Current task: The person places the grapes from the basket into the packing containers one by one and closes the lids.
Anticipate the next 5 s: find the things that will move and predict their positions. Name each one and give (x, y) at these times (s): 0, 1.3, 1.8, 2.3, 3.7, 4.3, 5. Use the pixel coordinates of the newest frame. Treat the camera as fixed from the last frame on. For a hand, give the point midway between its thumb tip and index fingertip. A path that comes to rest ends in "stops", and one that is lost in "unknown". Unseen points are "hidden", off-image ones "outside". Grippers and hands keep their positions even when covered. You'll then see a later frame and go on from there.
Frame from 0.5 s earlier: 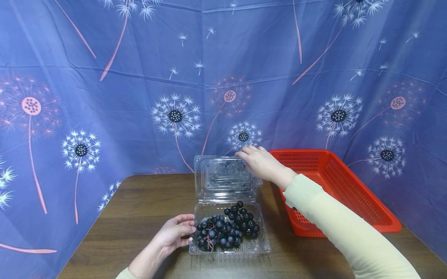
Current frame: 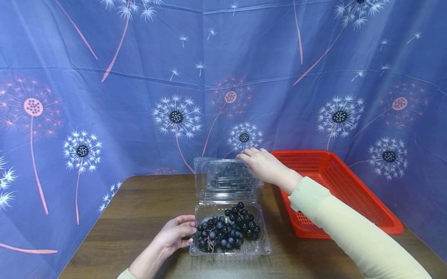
clear plastic clamshell container of grapes: (229, 211) (229, 214) (229, 218) (229, 221) (229, 225) stops
left hand: (199, 226) (198, 226) (198, 226) (198, 228) (196, 228) (196, 232) (197, 240)
right hand: (246, 162) (251, 172) (252, 182) (253, 190) (257, 227) (257, 240) (257, 252)

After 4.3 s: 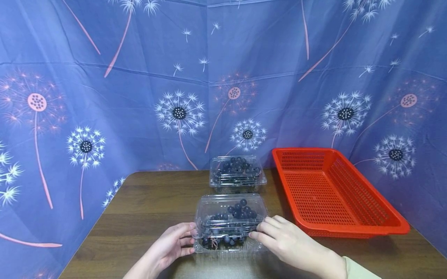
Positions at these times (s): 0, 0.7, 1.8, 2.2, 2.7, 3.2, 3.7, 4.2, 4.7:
clear plastic clamshell container of grapes: (231, 223) (232, 224) (229, 221) (226, 215) stops
left hand: (199, 230) (200, 237) (198, 241) (196, 234) stops
right hand: (260, 238) (261, 251) (260, 248) (257, 242) (262, 234) (266, 228) stops

